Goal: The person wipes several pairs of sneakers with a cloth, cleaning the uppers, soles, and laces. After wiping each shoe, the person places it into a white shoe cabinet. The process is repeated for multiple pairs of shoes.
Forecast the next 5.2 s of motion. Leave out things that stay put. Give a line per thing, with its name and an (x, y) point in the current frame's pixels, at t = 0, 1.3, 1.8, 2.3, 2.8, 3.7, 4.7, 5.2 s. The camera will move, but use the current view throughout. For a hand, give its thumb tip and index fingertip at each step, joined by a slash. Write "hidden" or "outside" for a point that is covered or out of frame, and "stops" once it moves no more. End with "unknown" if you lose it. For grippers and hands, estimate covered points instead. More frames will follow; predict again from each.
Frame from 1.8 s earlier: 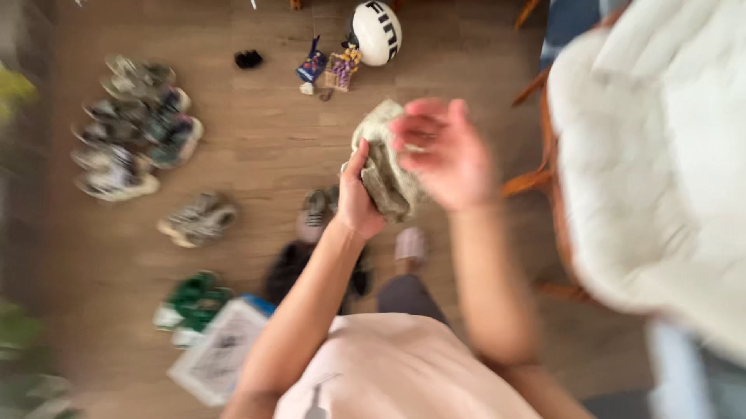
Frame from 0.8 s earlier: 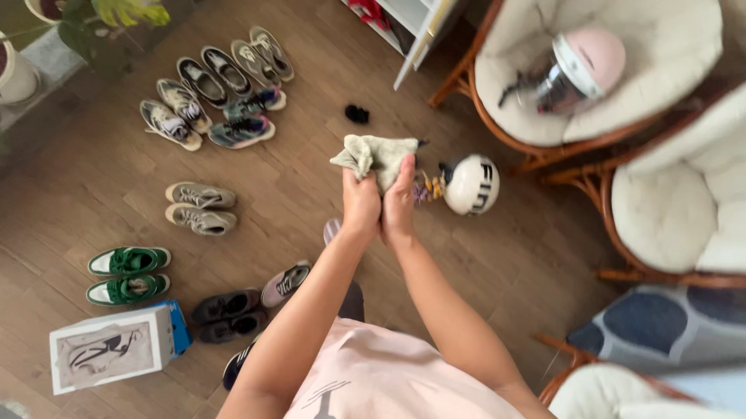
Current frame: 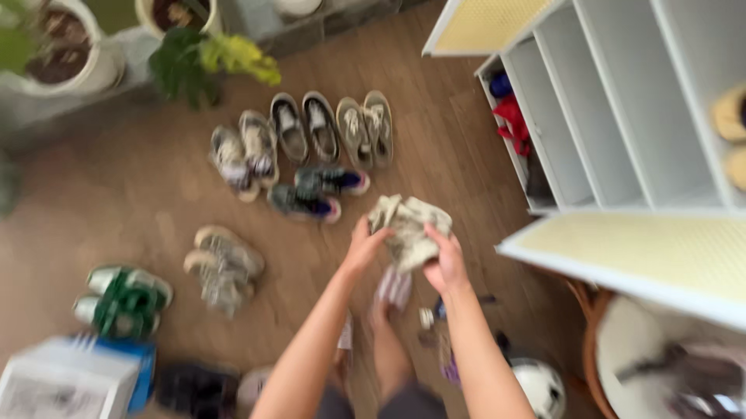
beige cleaning cloth: (409, 228) (421, 176) (575, 109) hidden hidden hidden hidden hidden
teal and pink running shoe: (331, 180) (388, 148) (434, 78) (409, 40) (310, 37) (321, 130) outside outside
left hand: (390, 231)/(377, 217) (402, 244)/(407, 236) (335, 114)/(410, 132) (292, 8)/outside outside (221, 61)/outside unknown
right hand: (427, 225)/(422, 214) (411, 195)/(427, 176) (537, 154)/(529, 131) unknown

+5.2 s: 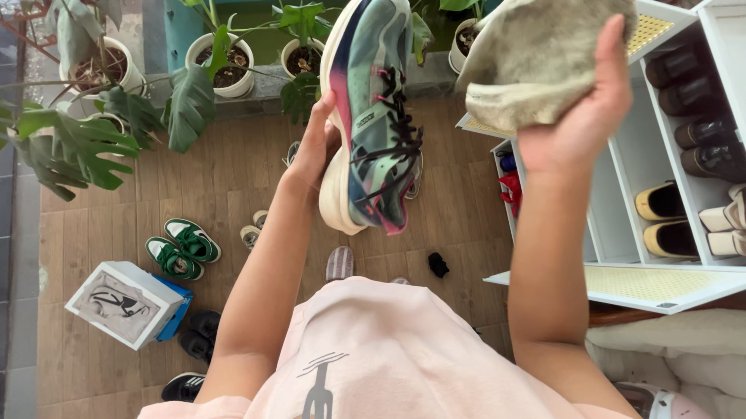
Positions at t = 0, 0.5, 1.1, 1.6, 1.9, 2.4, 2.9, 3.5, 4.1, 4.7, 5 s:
beige cleaning cloth: (542, 61) (406, 120) (380, 52) (396, 42) (393, 133) (406, 123) (410, 119) (448, 111) (433, 116) (387, 84) (396, 117)
teal and pink running shoe: (371, 116) (362, 116) (330, 101) (357, 105) (322, 84) (339, 83) (336, 86) (309, 75) (317, 70) (348, 42) (363, 58)
left hand: (326, 94)/(372, 104) (317, 92)/(360, 100) (286, 77)/(325, 65) (306, 77)/(329, 59) (261, 70)/(329, 47) (281, 80)/(322, 56) (281, 85)/(337, 54) (265, 104)/(286, 70) (296, 98)/(296, 85) (334, 68)/(279, 62) (348, 75)/(285, 68)
right hand: (608, 48)/(568, 22) (446, 103)/(423, 113) (392, 119)/(390, 83) (428, 81)/(416, 55) (427, 141)/(410, 137) (428, 124)/(408, 119) (441, 137)/(424, 136) (454, 138)/(429, 143) (408, 159)/(408, 132) (363, 135)/(363, 87) (374, 164)/(375, 129)

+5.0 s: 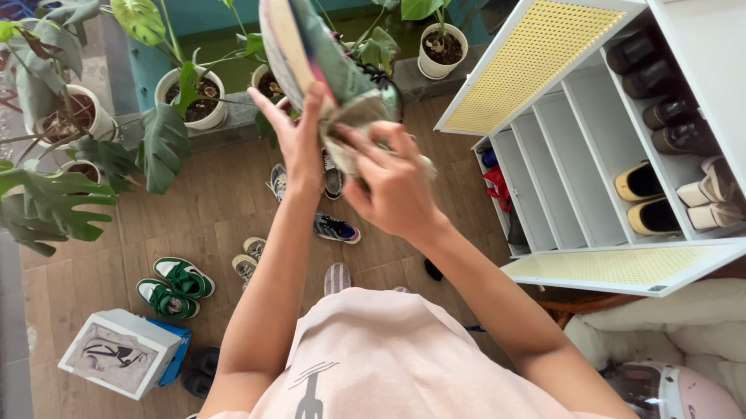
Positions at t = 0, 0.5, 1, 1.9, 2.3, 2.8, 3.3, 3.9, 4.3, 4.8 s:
beige cleaning cloth: (364, 130) (356, 138) (373, 114) (391, 179) (382, 75) (386, 171) (374, 169) (390, 172) (394, 202) (391, 156)
teal and pink running shoe: (326, 72) (338, 74) (334, 51) (315, 117) (333, 120) (318, 102) (318, 99) (313, 97) (312, 98) (353, 129)
left hand: (312, 92)/(249, 89) (320, 90)/(259, 83) (300, 73)/(269, 70) (272, 111)/(316, 98) (289, 111)/(350, 98) (272, 95)/(316, 77) (270, 91)/(318, 74) (272, 89)/(312, 70) (271, 95)/(306, 76) (336, 122)/(283, 77)
right hand: (348, 179)/(344, 144) (350, 181)/(347, 147) (352, 164)/(359, 139) (410, 169)/(393, 156) (391, 115)/(387, 91) (386, 167)/(382, 158) (375, 202)/(360, 195) (369, 203)/(355, 197) (394, 196)/(377, 192) (393, 150)/(390, 130)

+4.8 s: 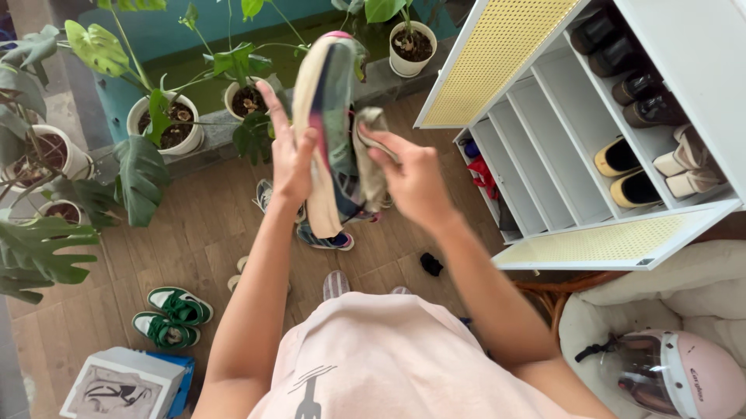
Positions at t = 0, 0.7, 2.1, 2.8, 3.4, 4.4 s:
beige cleaning cloth: (371, 157) (408, 176) (470, 199) (500, 173) (510, 162) (490, 167)
teal and pink running shoe: (331, 134) (299, 122) (438, 149) (597, 136) (626, 130) (625, 111)
left hand: (313, 129)/(256, 88) (246, 120)/(300, 98) (392, 115)/(440, 128) (514, 111)/(529, 125) (506, 147)/(506, 149) (487, 147)/(491, 156)
right hand: (372, 151)/(367, 131) (433, 124)/(415, 129) (501, 178)/(491, 168) (590, 212)/(599, 219) (602, 155)/(609, 169) (535, 136)/(526, 138)

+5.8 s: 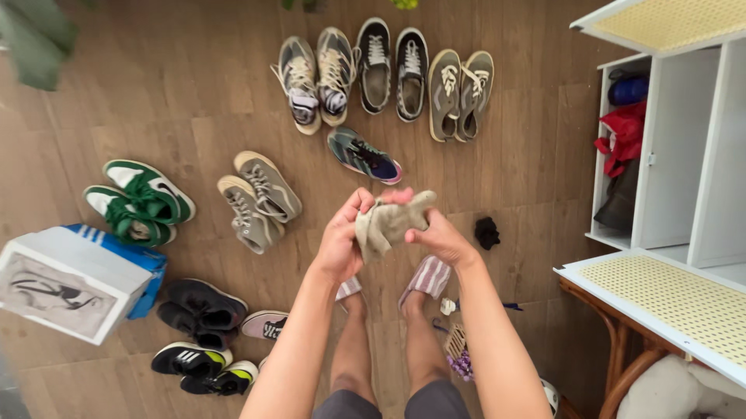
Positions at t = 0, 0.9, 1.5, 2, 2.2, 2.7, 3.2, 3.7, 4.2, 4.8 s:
beige cleaning cloth: (392, 222) (458, 213) (631, 198) hidden hidden hidden hidden hidden hidden hidden
teal and pink running shoe: (364, 156) (361, 162) (445, 216) hidden hidden hidden hidden hidden hidden hidden
left hand: (375, 218)/(363, 211) (359, 179)/(353, 174) (382, 245)/(385, 233) unknown
right hand: (402, 236)/(394, 199) (462, 218)/(464, 208) (624, 222)/(639, 193) unknown

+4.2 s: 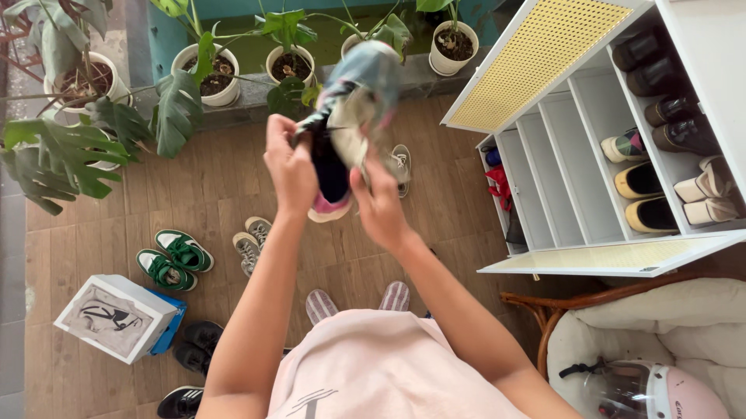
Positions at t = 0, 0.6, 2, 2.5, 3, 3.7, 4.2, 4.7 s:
beige cleaning cloth: (353, 128) (387, 71) (366, 146) (341, 168) (341, 133) (330, 159) (361, 116) (374, 121)
teal and pink running shoe: (347, 128) (341, 120) (324, 99) (306, 83) (302, 81) (268, 82) (297, 87) (318, 121)
left hand: (303, 133)/(296, 137) (301, 137)/(296, 138) (291, 133)/(275, 113) (279, 123)/(265, 106) (278, 112)/(265, 118) (245, 105)/(234, 113) (285, 107)/(281, 110) (365, 147)/(352, 140)
right hand: (356, 169)/(360, 134) (366, 110)/(380, 81) (351, 151)/(360, 146) (350, 192)/(341, 144) (344, 163)/(343, 132) (348, 171)/(336, 136) (324, 161)/(348, 110) (359, 168)/(364, 127)

